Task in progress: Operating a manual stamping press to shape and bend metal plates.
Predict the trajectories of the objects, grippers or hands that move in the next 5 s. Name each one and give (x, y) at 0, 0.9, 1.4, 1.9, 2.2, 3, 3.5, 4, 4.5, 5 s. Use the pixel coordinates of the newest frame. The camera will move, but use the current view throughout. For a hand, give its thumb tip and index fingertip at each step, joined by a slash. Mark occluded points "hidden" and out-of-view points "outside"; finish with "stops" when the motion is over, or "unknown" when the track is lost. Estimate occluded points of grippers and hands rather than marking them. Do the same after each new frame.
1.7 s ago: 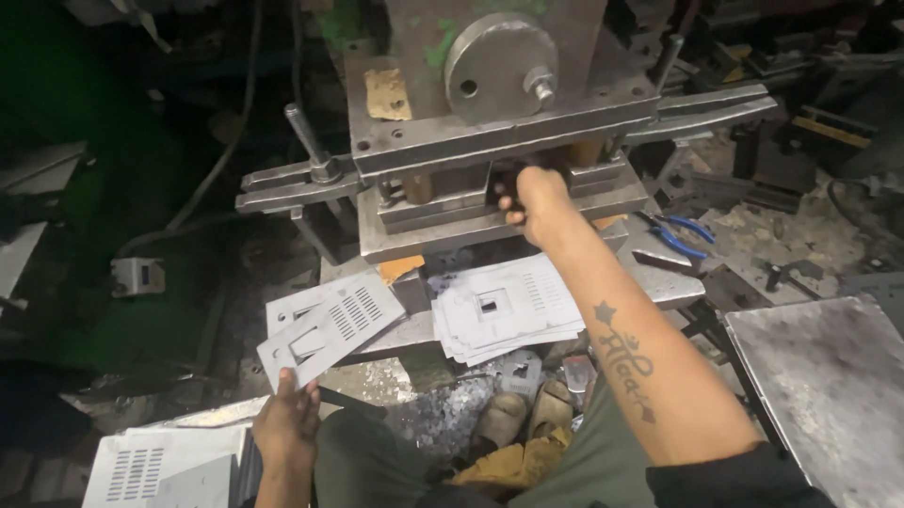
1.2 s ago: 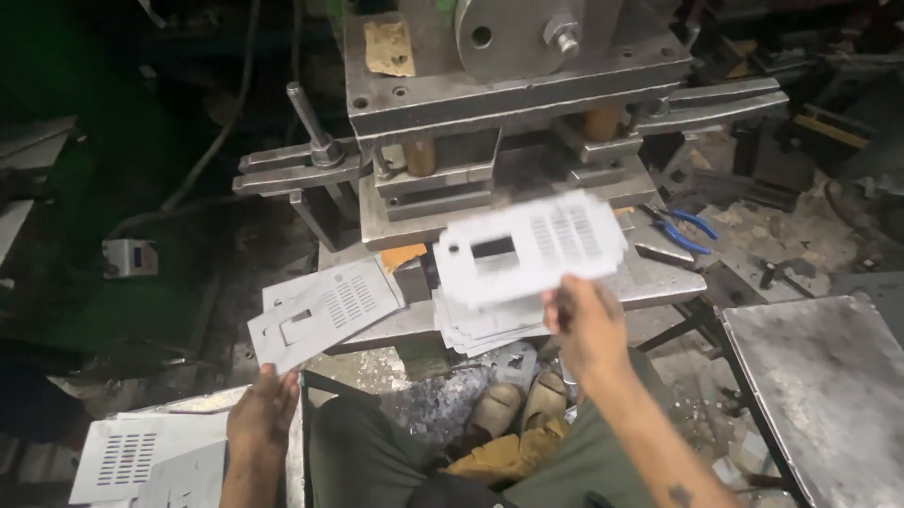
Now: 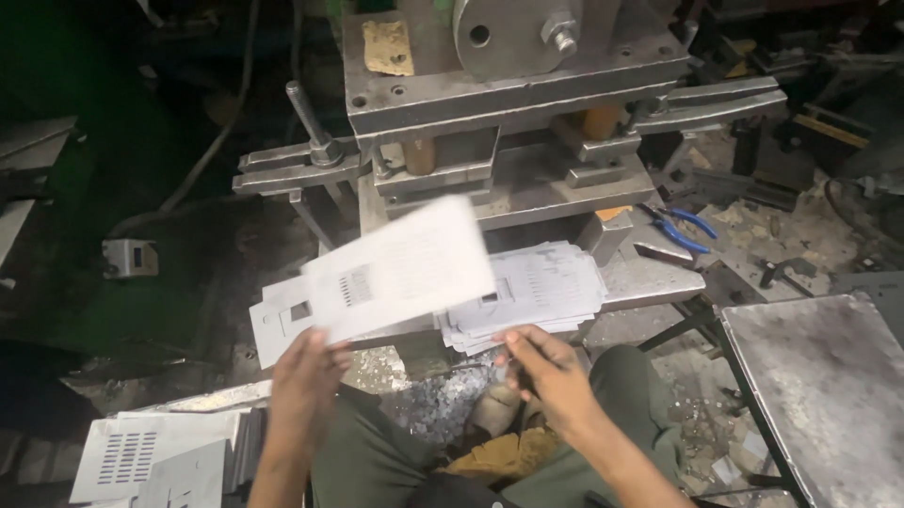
slotted grey metal plate: (398, 271) (536, 148) (538, 143) (534, 151) (535, 152) (519, 292) stops
slotted grey metal plate: (290, 317) (290, 317) (290, 317) (321, 311) (317, 317) (486, 264) (535, 201) (523, 177) (531, 150) (532, 146)
left hand: (320, 339)/(331, 332) (347, 309)/(370, 294) (224, 356)/(220, 342) (249, 371)/(255, 372) (260, 377)/(267, 371) (367, 289)/(374, 286) (406, 241)/(423, 231) (370, 283)/(381, 275) (354, 313)/(364, 304) (264, 300)/(266, 287)
right hand: (511, 340)/(494, 339) (523, 168)/(506, 172) (527, 177)/(510, 167) (529, 178)/(512, 171) (533, 172)/(522, 164) (548, 308)/(537, 322) (519, 218)/(511, 218) (522, 169)/(521, 172) (521, 179)/(502, 186) (526, 182)/(512, 175)

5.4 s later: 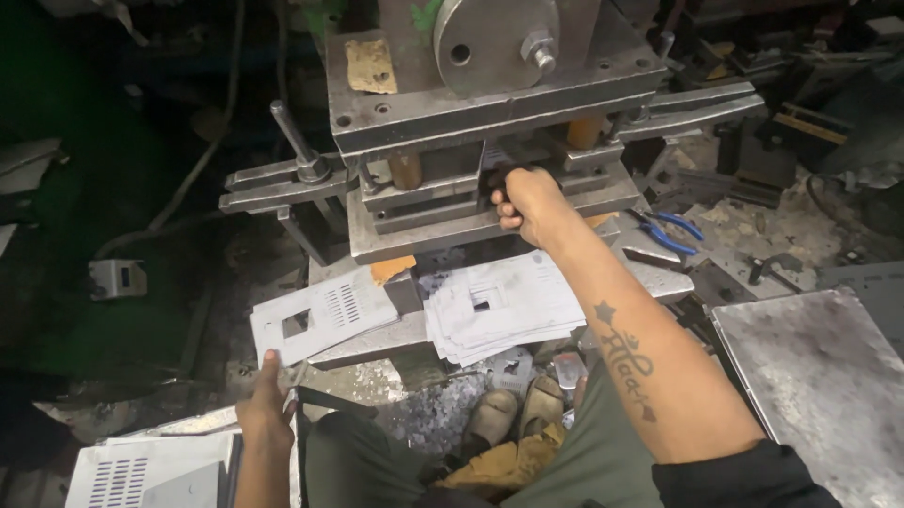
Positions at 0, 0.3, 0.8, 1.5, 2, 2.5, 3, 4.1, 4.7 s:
slotted grey metal plate: (514, 159) (512, 165) (502, 212) (511, 306) (511, 306) (511, 306) (511, 306) hidden hidden
slotted grey metal plate: (323, 316) (315, 323) (288, 349) (502, 244) (527, 162) (520, 158) (520, 158) (511, 295) (511, 295)
slotted grey metal plate: hidden (331, 316) (331, 316) (331, 316) (331, 316) (331, 316) (331, 316) (389, 292) (512, 153)
left hand: (268, 355)/(277, 371) (266, 377)/(276, 379) (231, 417)/(236, 412) (408, 269)/(416, 271) (421, 259)/(434, 242) (338, 327)/(346, 315) (269, 346)/(260, 363) (299, 341)/(311, 333) (402, 277)/(415, 264)
right hand: (513, 188)/(496, 183) (516, 187)/(496, 176) (527, 232)/(519, 234) (516, 282)/(505, 287) (505, 180)/(490, 189) (520, 189)/(506, 177) (515, 181)/(505, 178) (554, 316)/(549, 335) (508, 203)/(491, 211)

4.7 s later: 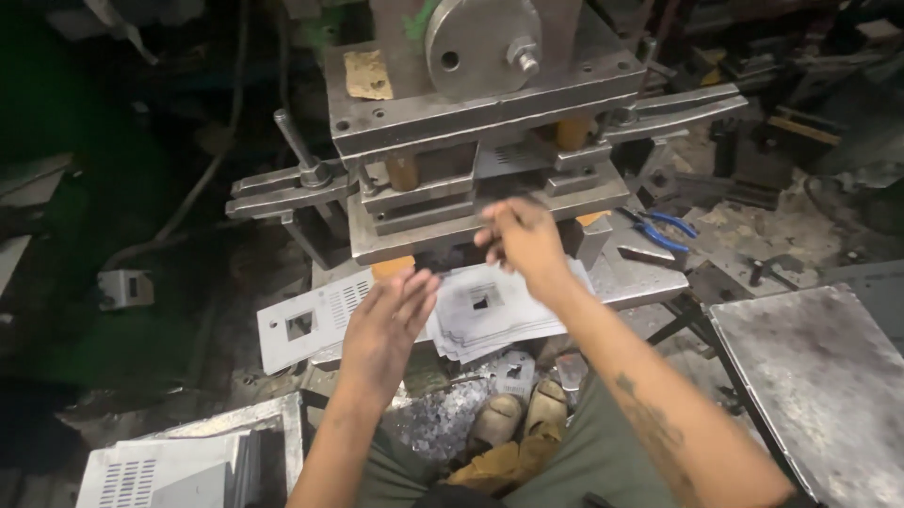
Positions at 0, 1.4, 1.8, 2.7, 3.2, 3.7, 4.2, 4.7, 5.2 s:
slotted grey metal plate: (501, 159) (506, 169) (496, 219) (500, 297) stops
slotted grey metal plate: (321, 319) (319, 330) (312, 349) (318, 330) (312, 335) (307, 336) (269, 372) (472, 251) (497, 212)
left hand: (397, 281)/(409, 268) (274, 387)/(287, 394) (257, 409)/(267, 411) (273, 387)/(290, 391) (294, 419)/(275, 392) (273, 391)/(285, 397) (200, 432)/(213, 427) (387, 276)/(395, 280) (391, 241)/(418, 242)
right hand: (499, 208)/(483, 215) (517, 189)/(502, 178) (536, 233)/(529, 229) (522, 344)/(512, 367) (525, 341)/(515, 363) (522, 347)/(513, 373) (526, 348)/(519, 373) (490, 316)/(479, 299) (512, 224)/(506, 236)

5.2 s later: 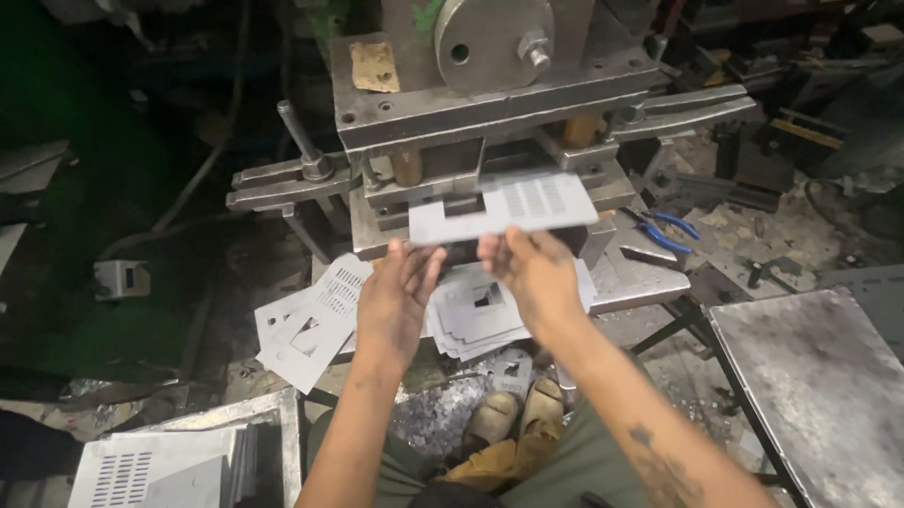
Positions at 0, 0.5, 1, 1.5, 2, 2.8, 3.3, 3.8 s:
slotted grey metal plate: (503, 209) (509, 161) (512, 161) (510, 169) (515, 287) (500, 297) stops
slotted grey metal plate: (318, 323) (318, 323) (318, 323) (318, 323) (317, 304) (491, 174) (484, 198) (518, 160)
left hand: (393, 236)/(419, 238) (344, 364)/(359, 358) (258, 405)/(292, 402) (295, 380)/(305, 380) (277, 381)/(281, 371) (420, 236)/(434, 227) (376, 328)/(394, 314) (363, 347)/(379, 336)
right hand: (515, 222)/(509, 234) (507, 189)/(496, 178) (513, 193)/(499, 185) (513, 187)/(502, 175) (549, 314)/(538, 308) (510, 224)/(489, 231) (505, 207)/(499, 211) (515, 190)/(501, 176)

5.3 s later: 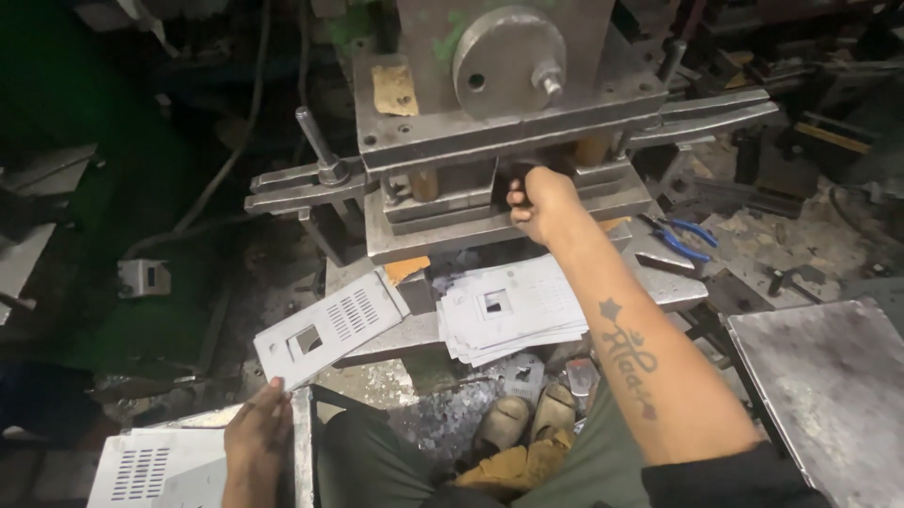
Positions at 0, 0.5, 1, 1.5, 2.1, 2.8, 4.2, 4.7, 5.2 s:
slotted grey metal plate: (527, 171) (532, 291) (531, 307) stops
slotted grey metal plate: (329, 330) (306, 349) (313, 353) (326, 346) (323, 346) (304, 333) (532, 172) stops
left hand: (271, 384)/(275, 387) (248, 425)/(247, 416) (251, 417)/(275, 427) (291, 420)/(289, 419) (287, 405)/(296, 408) (325, 414)/(335, 403) (477, 281)/(505, 280) (349, 412)/(371, 403) (282, 412)/(319, 406)
right hand: (532, 193)/(518, 179) (563, 324)/(559, 320) (550, 357)/(541, 376) (550, 377)/(541, 396) (542, 383)/(531, 399) (536, 386)/(526, 402) (512, 206)/(500, 211) (537, 189)/(526, 177) (527, 194)/(514, 189)

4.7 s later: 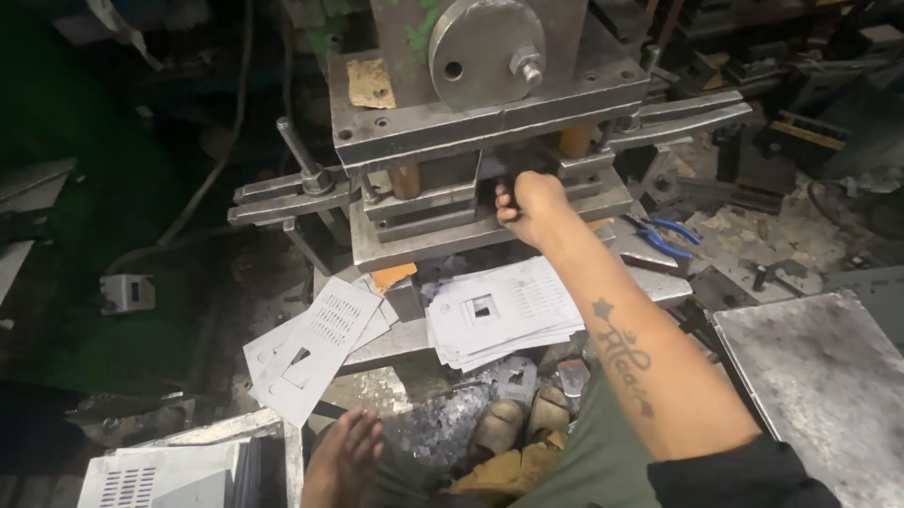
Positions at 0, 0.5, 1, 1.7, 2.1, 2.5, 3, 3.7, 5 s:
slotted grey metal plate: (511, 167) (510, 173) (510, 171) (509, 307) (509, 307) (509, 307) (509, 307) (509, 307) hidden
slotted grey metal plate: (315, 349) (315, 349) (309, 347) (466, 263) (490, 186) (512, 165) (511, 170) (517, 176) (509, 307)
slotted grey metal plate: hidden hidden hidden (315, 342) (315, 342) (315, 342) (315, 342) (318, 347) (509, 166)
left hand: (339, 421)/(362, 411) (272, 423)/(310, 416) (284, 415)/(302, 406) (383, 311)/(400, 304) (414, 283)/(434, 270) (368, 370)/(384, 358) (275, 415)/(288, 413) (269, 407)/(288, 411) (414, 278)/(447, 272)
right hand: (519, 192)/(508, 181) (509, 197)/(497, 193) (511, 182)/(500, 182) (531, 327)/(517, 334) (504, 208)/(488, 211) (507, 196)/(491, 193) (511, 200)/(497, 196) (507, 184)/(496, 178) (516, 229)/(496, 229)

